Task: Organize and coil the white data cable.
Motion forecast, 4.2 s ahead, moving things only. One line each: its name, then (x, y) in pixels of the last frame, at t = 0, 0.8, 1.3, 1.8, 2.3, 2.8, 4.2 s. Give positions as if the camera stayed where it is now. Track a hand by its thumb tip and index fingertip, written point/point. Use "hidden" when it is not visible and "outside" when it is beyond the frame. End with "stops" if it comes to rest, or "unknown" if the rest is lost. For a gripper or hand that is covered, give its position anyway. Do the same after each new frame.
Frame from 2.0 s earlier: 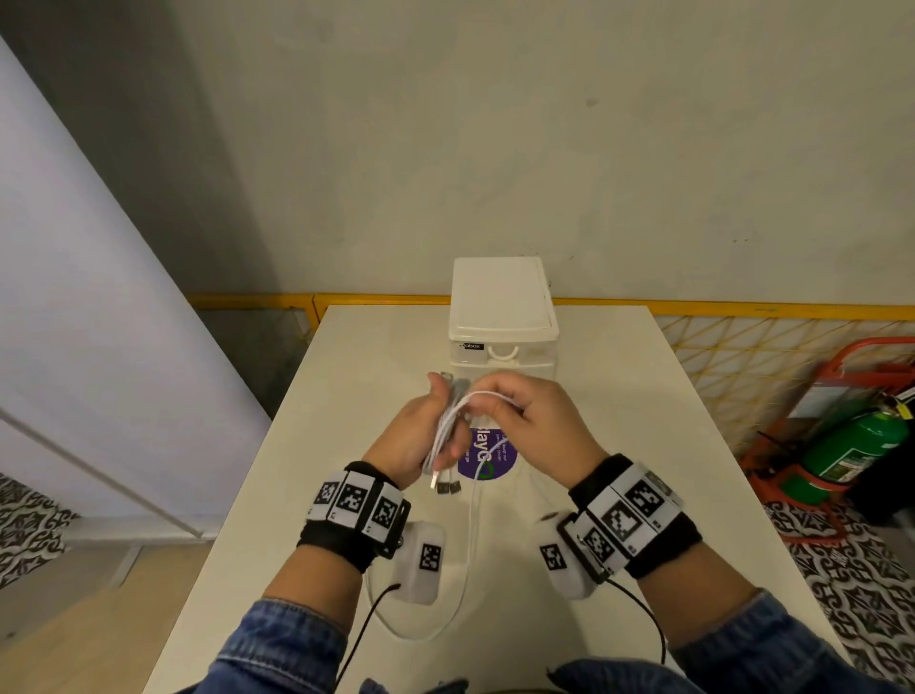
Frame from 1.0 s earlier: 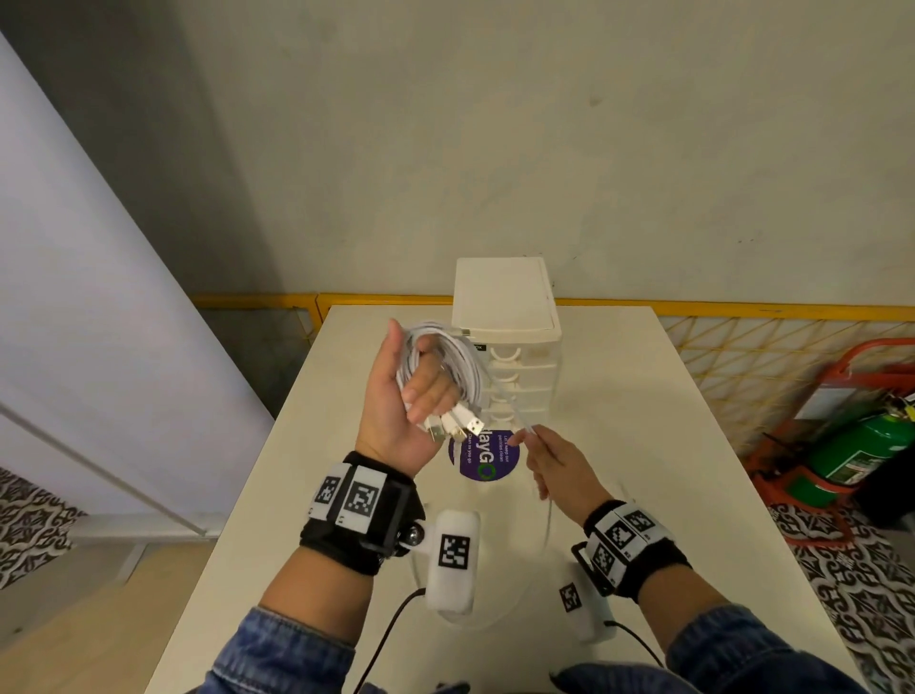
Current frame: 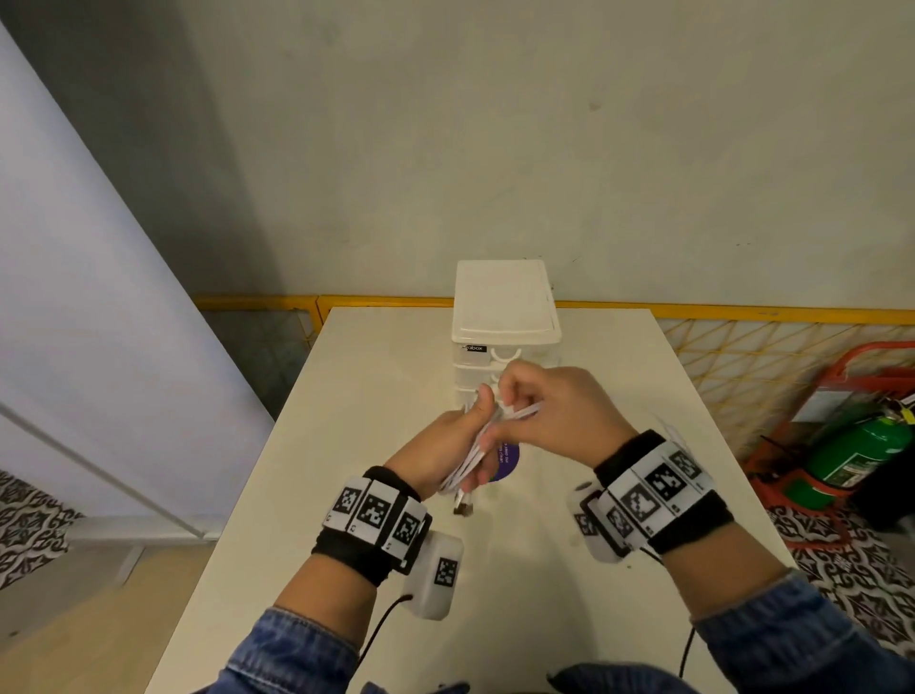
white data cable: (476, 444) (439, 373) (373, 369) (465, 454) (501, 466) (500, 453) (475, 431)
left hand: (495, 385)/(506, 465) (415, 318)/(429, 333) (408, 347)/(391, 329) (470, 379)/(489, 463) (532, 486)/(524, 472) (518, 459)/(521, 459) (477, 413)/(470, 385)
right hand: (480, 438)/(512, 408) (512, 443)/(498, 459) (476, 473)/(458, 459) (481, 429)/(480, 422) (496, 425)/(477, 419) (503, 425)/(482, 402) (487, 385)/(479, 378)

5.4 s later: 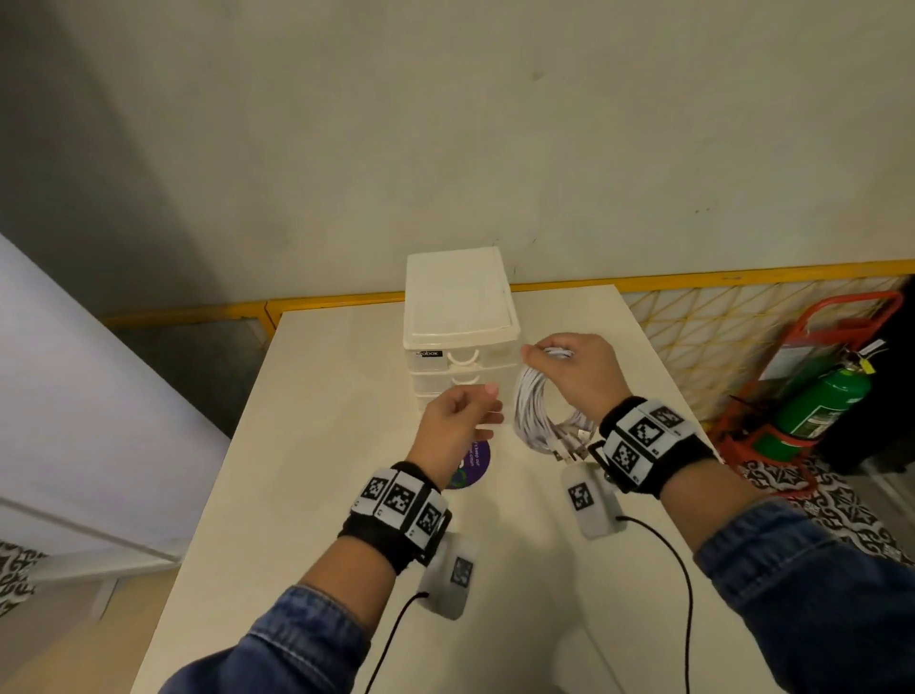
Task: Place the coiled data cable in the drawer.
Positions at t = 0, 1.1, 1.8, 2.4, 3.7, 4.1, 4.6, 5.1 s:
white data cable: (548, 408) (574, 327) (544, 368) (524, 388) (444, 373) (447, 383) (442, 383) (439, 383)
clear plastic drawer: (463, 376) (461, 383) (462, 401) (461, 418) stops
left hand: (494, 390)/(498, 395) (461, 382)/(457, 385) (456, 435)/(453, 437) (455, 468)/(456, 471) (444, 392)/(442, 380) (447, 402)/(447, 395) (452, 395)/(449, 402) (465, 424)/(455, 400)
right hand: (523, 347)/(529, 357) (503, 314)/(532, 351) (503, 314)/(522, 354) (500, 317)/(521, 355) (489, 359)/(476, 387) (496, 391)/(497, 412) (503, 402)/(494, 400) (484, 381)/(482, 376)

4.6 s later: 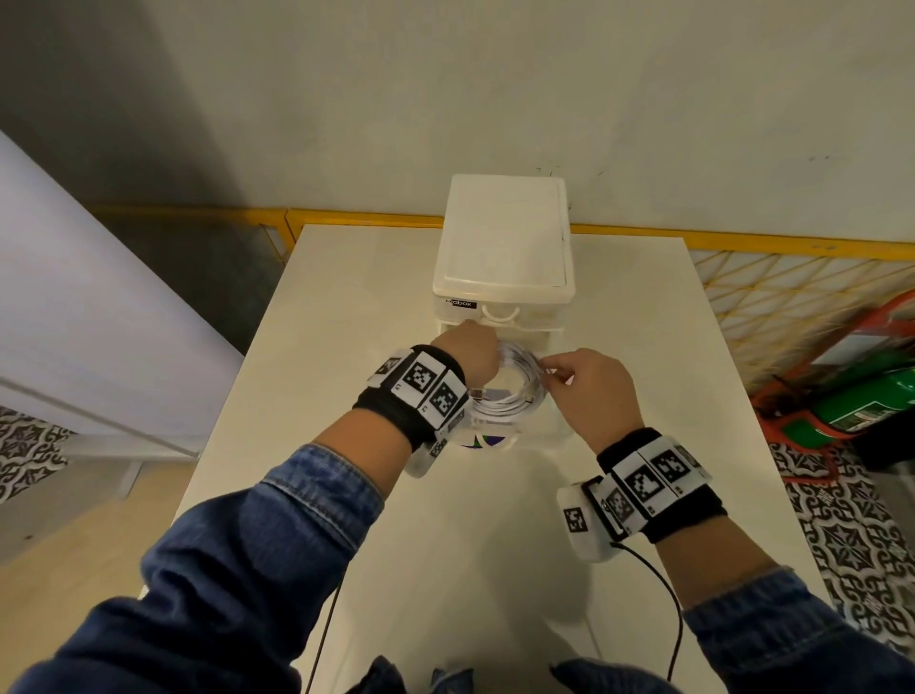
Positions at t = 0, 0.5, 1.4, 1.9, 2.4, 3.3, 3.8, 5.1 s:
white data cable: (505, 382) (499, 379) (505, 388) (529, 395) (527, 364) (527, 364) (527, 364) hidden
clear plastic drawer: (499, 389) (499, 389) (499, 389) (499, 389) (499, 389) (499, 357) (498, 346) (499, 332)
left hand: (488, 355)/(483, 360) (499, 390)/(490, 359) (503, 392)/(499, 355) (508, 397)/(502, 356) (472, 269)/(472, 278) (494, 272)/(446, 247) (492, 273)/(445, 248) (500, 282)/(443, 237)
right hand: (548, 373)/(536, 367) (528, 345)/(526, 337) (541, 356)/(520, 356) (546, 392)/(517, 365) (528, 443)/(515, 381) (524, 399)/(521, 350) (528, 375)/(512, 344) (494, 337)/(569, 292)

